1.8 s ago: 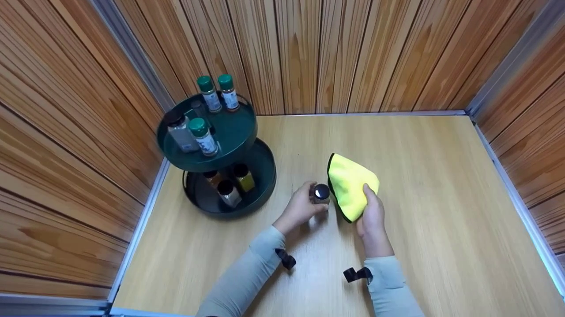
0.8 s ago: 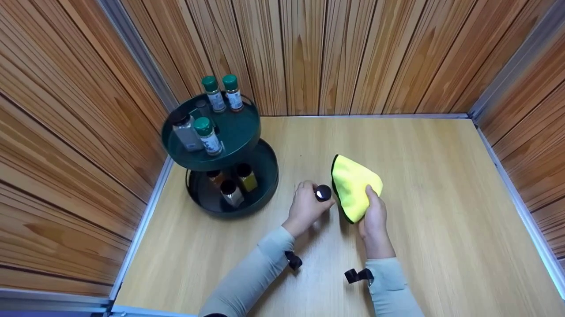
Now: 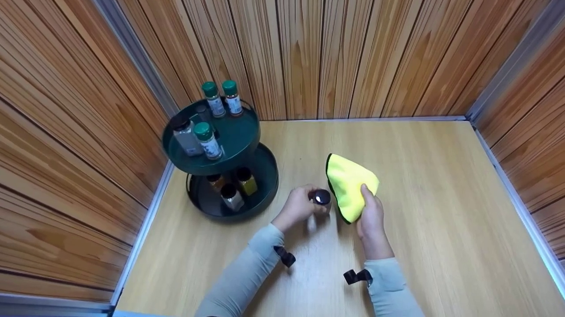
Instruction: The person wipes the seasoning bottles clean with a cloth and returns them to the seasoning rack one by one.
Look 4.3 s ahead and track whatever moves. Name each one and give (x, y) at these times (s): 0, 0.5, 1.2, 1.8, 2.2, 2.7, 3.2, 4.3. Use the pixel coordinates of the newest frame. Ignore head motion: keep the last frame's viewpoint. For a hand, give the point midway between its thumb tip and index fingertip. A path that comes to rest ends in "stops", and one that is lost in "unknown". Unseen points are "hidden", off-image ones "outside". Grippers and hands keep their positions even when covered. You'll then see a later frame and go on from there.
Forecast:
yellow cloth with black trim: (350, 185) (337, 187) (335, 192) (336, 190) (336, 187) (336, 192) stops
right hand: (364, 185) (348, 189) (343, 196) (343, 194) (344, 188) (345, 192) (345, 193) (343, 198)

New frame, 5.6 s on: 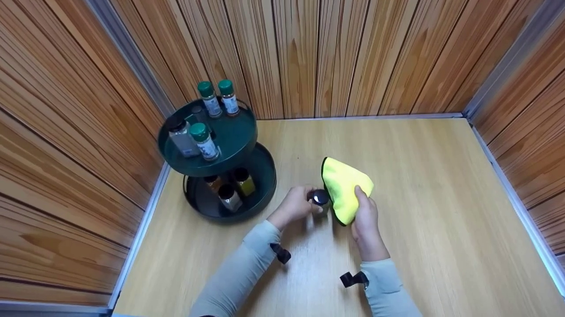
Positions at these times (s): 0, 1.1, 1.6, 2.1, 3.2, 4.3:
yellow cloth with black trim: (344, 187) (351, 187) (349, 186) (338, 188) (336, 194) (337, 196)
right hand: (357, 187) (364, 186) (361, 186) (349, 192) (343, 198) (345, 200)

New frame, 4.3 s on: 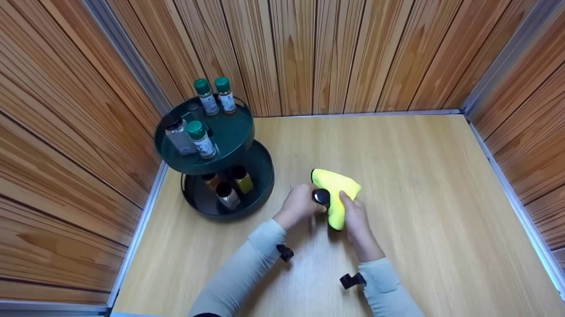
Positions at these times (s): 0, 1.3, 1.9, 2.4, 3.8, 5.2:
yellow cloth with black trim: (335, 193) (338, 189) (338, 190) (339, 188) (348, 188) (336, 184)
right hand: (342, 197) (348, 192) (346, 195) (351, 190) (361, 187) (348, 188)

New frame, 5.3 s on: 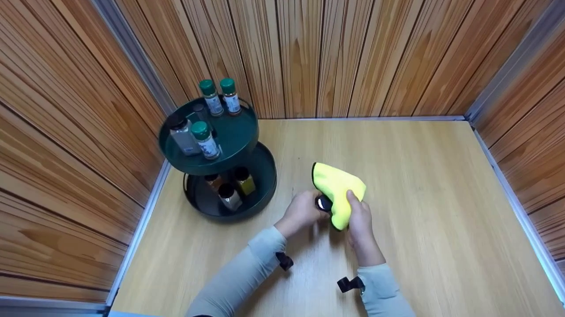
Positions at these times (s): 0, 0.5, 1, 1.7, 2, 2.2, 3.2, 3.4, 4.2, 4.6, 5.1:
black-capped seasoning bottle: (323, 204) (323, 203) (325, 204) (324, 204) (325, 205) (324, 205) (317, 198) (318, 193) (322, 194) (319, 193) (319, 188)
yellow cloth with black trim: (338, 189) (338, 188) (337, 188) (338, 190) (338, 197) (339, 194) (346, 194) (342, 195) (340, 208) (342, 196) (336, 205)
left hand: (330, 209) (330, 211) (329, 210) (330, 209) (331, 209) (331, 210) (329, 201) (328, 194) (327, 190) stops

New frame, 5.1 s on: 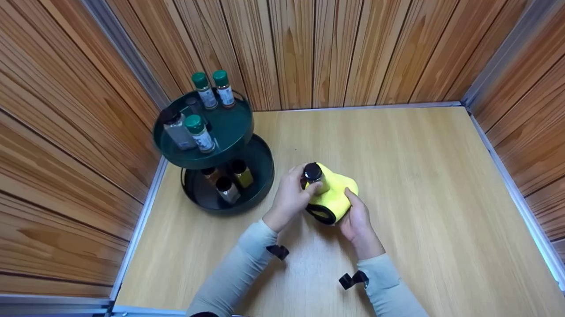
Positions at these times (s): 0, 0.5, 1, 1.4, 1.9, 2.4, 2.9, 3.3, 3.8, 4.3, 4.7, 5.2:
black-capped seasoning bottle: (316, 178) (315, 184) (317, 175) (318, 180) (301, 175) (275, 161) (265, 154) (261, 153) (259, 154) stops
yellow cloth with black trim: (334, 195) (339, 184) (333, 190) (340, 190) (341, 189) (340, 187) (342, 186) (342, 187) (342, 188) (343, 187) (346, 186) (347, 186)
left hand: (322, 177) (323, 181) (323, 173) (323, 179) (308, 177) (283, 159) (273, 153) (268, 149) (265, 153) (263, 154) stops
right hand: (346, 187) (352, 180) (346, 183) (355, 185) (357, 185) (356, 182) (359, 182) stops

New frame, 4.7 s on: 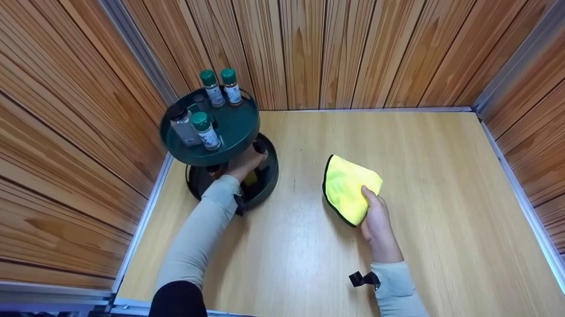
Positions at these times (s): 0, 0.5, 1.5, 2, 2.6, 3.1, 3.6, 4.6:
yellow cloth with black trim: (350, 188) (351, 188) (356, 184) (354, 189) (336, 195) (335, 197) (335, 196) (331, 196)
left hand: (266, 149) (265, 152) (263, 147) (263, 144) (273, 147) (285, 160) (299, 174) (312, 193)
right hand: (363, 186) (365, 186) (367, 184) (362, 188) (345, 194) (339, 199) (335, 201) (327, 210)

